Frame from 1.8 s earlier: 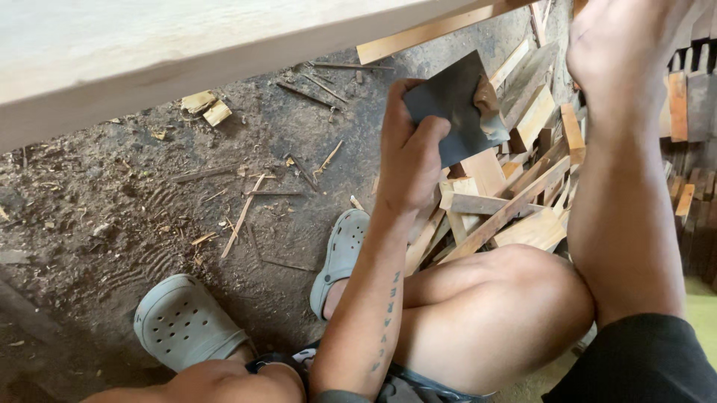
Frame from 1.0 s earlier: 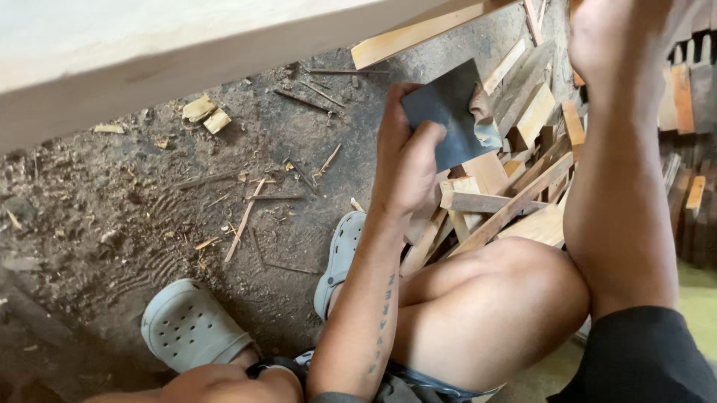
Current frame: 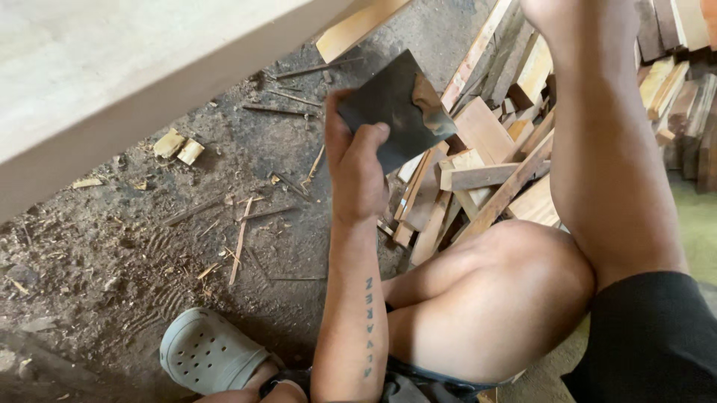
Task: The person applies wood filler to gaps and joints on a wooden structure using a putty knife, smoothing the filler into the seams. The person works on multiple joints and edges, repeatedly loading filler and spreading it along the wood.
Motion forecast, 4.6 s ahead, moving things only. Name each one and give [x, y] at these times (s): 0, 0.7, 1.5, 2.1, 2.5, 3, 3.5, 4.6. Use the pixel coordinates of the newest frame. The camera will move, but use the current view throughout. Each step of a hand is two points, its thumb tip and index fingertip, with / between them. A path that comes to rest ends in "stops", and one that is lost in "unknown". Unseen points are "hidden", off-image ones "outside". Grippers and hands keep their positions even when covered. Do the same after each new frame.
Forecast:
dark metal scraper with filler blob: [397, 111] [404, 110] [391, 129] [360, 136] [357, 133] [371, 122] [367, 110] [361, 259]
plain dark metal scraper: hidden [545, 54] [481, 151] [433, 174] [436, 166] [406, 151] hidden outside
left hand: [380, 131]/[366, 96] [384, 132]/[368, 93] [376, 147]/[362, 116] [348, 149]/[327, 113] [346, 142]/[323, 101] [359, 132]/[335, 86] [344, 126]/[325, 82] [364, 355]/[256, 259]
right hand: [550, 17]/outside [553, 66]/[577, 37] [487, 174]/[478, 143] [437, 189]/[426, 152] [441, 179]/[430, 149] [424, 153]/[424, 127] [412, 80]/[395, 53] outside

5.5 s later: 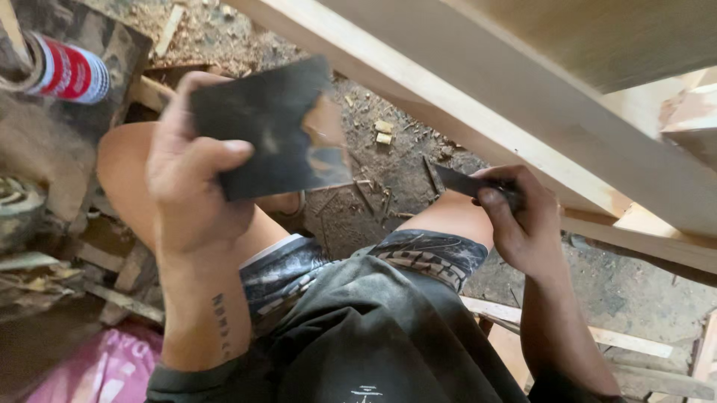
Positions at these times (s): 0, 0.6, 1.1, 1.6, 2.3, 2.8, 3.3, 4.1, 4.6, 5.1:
dark metal scraper with filler blob: [269, 129] [197, 153] [183, 139] [208, 129] [220, 143] [277, 126] [328, 136] [374, 136] [385, 156] [381, 149]
plain dark metal scraper: [473, 186] [497, 151] [414, 191] [392, 219] stops
thin wooden stick: [340, 187] [340, 187] [340, 187] [340, 187] [355, 179] [369, 170] [400, 171] [382, 203] [406, 220] [376, 220]
left hand: [234, 150]/[232, 104] [158, 178]/[170, 128] [144, 159]/[150, 110] [178, 149]/[178, 124] [185, 152]/[190, 110] [245, 135]/[256, 114] [295, 132]/[316, 103] [335, 132]/[356, 131] [341, 149]/[371, 135] [344, 139]/[371, 141]
right hand: [486, 187]/[484, 176] [516, 152]/[533, 139] [423, 182]/[429, 180] [406, 199]/[414, 185] [338, 166]/[337, 164] [377, 183]/[372, 168] [410, 180]/[409, 167] [385, 200]/[390, 197] [389, 202]/[393, 201] [389, 228]/[388, 225]

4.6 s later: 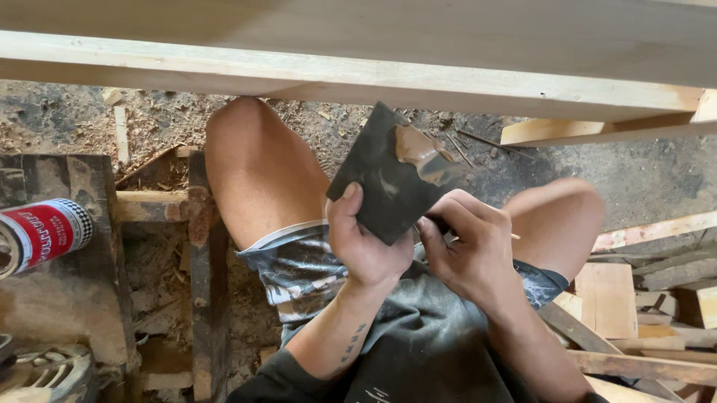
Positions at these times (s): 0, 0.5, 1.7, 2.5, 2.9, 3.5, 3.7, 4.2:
dark metal scraper with filler blob: [395, 171] [387, 165] [375, 202] [377, 203] [377, 201] [382, 195] [377, 191] [357, 185]
thin wooden stick: [448, 224] [417, 236] hidden [444, 226] [446, 222] [444, 230] [444, 233] [539, 182]
left hand: [345, 187]/[369, 155] [343, 173]/[372, 162] [341, 194]/[368, 190] [341, 185]/[366, 174] [342, 179]/[360, 167] [351, 167]/[369, 167] [343, 167]/[369, 167] [323, 169]/[360, 156]
right hand: [423, 217]/[427, 214] [435, 243]/[432, 240] [489, 221]/[483, 209] [473, 231]/[467, 218] [480, 223]/[472, 214] [472, 235]/[464, 220] [472, 241]/[462, 226] [554, 215]/[552, 180]

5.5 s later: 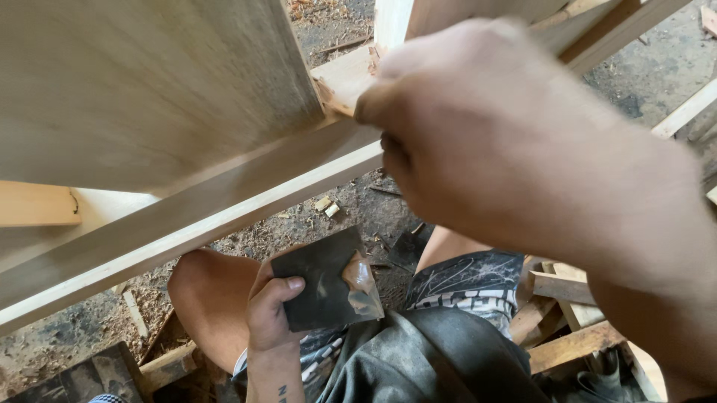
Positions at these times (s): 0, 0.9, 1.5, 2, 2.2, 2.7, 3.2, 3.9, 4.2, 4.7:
thin wooden stick: [338, 105] [326, 92] [335, 89] [328, 96] [328, 95] [331, 87] [320, 94] [334, 90] [329, 97] [352, 175]
left hand: [292, 287]/[316, 251] [284, 285]/[304, 252] [285, 285]/[306, 254] [291, 283]/[308, 250] [290, 285]/[308, 252] [292, 283]/[314, 254] [289, 286]/[310, 256] [288, 282]/[311, 253] [289, 281]/[313, 252] [303, 277]/[319, 252]
right hand: [390, 120]/[392, 132] [395, 103]/[335, 89] [397, 125]/[362, 95] [342, 142]/[333, 107] [346, 137]/[341, 107] [350, 128]/[332, 91] [337, 121]/[333, 87] [359, 128]/[337, 91] [347, 127]/[336, 96] [379, 196]/[373, 164]

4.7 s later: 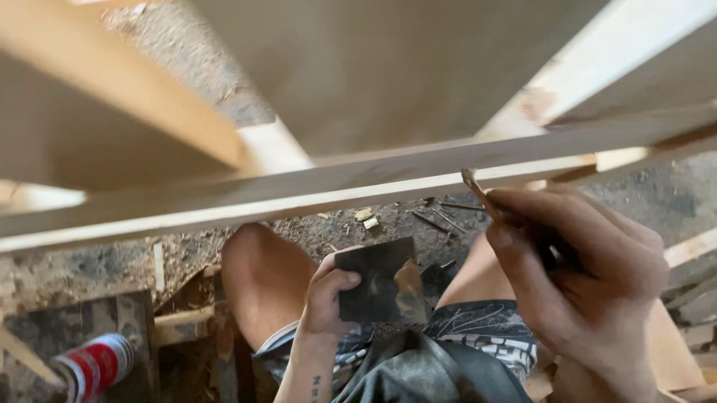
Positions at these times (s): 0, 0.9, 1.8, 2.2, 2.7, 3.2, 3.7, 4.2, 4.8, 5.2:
dark metal scraper with filler blob: [380, 281] [297, 215] [308, 216] [300, 215] [298, 229] [311, 238] [318, 238] [328, 219] [333, 215] [338, 214]
thin wooden stick: [479, 194] hidden hidden hidden hidden [485, 99] [482, 92] [499, 86] [519, 78] [532, 73]
left hand: [351, 277]/[370, 258] [282, 231]/[279, 229] [293, 232]/[294, 222] [285, 229]/[286, 224] [284, 233]/[287, 231] [302, 242]/[303, 252] [309, 246]/[312, 255] [316, 223]/[315, 201] [318, 217]/[323, 200] [322, 217]/[328, 206]
right hand: [500, 219]/[505, 189] [392, 174]/[383, 149] [462, 150]/[465, 150] [442, 125]/[423, 133] [477, 147]/[455, 140] [497, 124]/[483, 120] [500, 99]/[497, 97] [516, 62]/[517, 69] [515, 61]/[525, 65] [543, 62]/[544, 67]

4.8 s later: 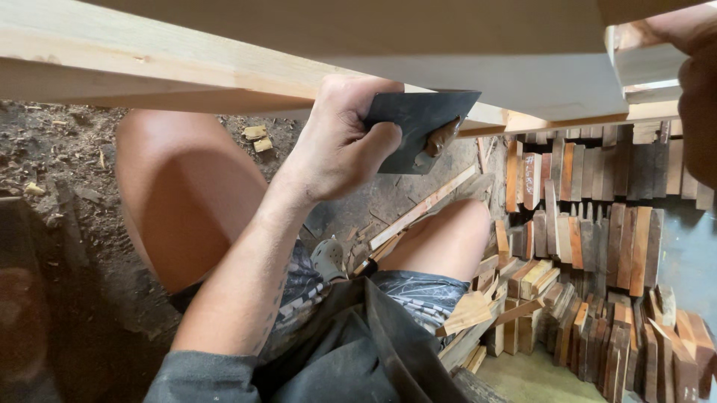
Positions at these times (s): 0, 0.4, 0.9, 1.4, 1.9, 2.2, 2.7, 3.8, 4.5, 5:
dark metal scraper with filler blob: [420, 129] [420, 129] [415, 129] [408, 134] [409, 133] [407, 132] [398, 134] [326, 128] stops
thin wooden stick: [627, 48] [629, 48] [643, 33] [603, 77] [604, 59] [634, 61] [596, 83] [645, 43] hidden hidden
left hand: [381, 127]/[399, 105] [383, 129]/[395, 115] [379, 131]/[393, 117] [374, 136]/[383, 128] [378, 136]/[383, 119] [374, 137]/[382, 126] [366, 138]/[378, 124] [305, 124]/[321, 92] [309, 121]/[327, 91] [301, 117]/[315, 91]
right hand: [684, 37]/[624, 39] [669, 45]/[625, 46] [662, 75]/[638, 70] [619, 86]/[617, 68] [623, 69]/[617, 59] [635, 83]/[637, 61] [601, 92]/[607, 66] [615, 118]/[662, 42] [559, 60]/[529, 9] [616, 84]/[615, 6]

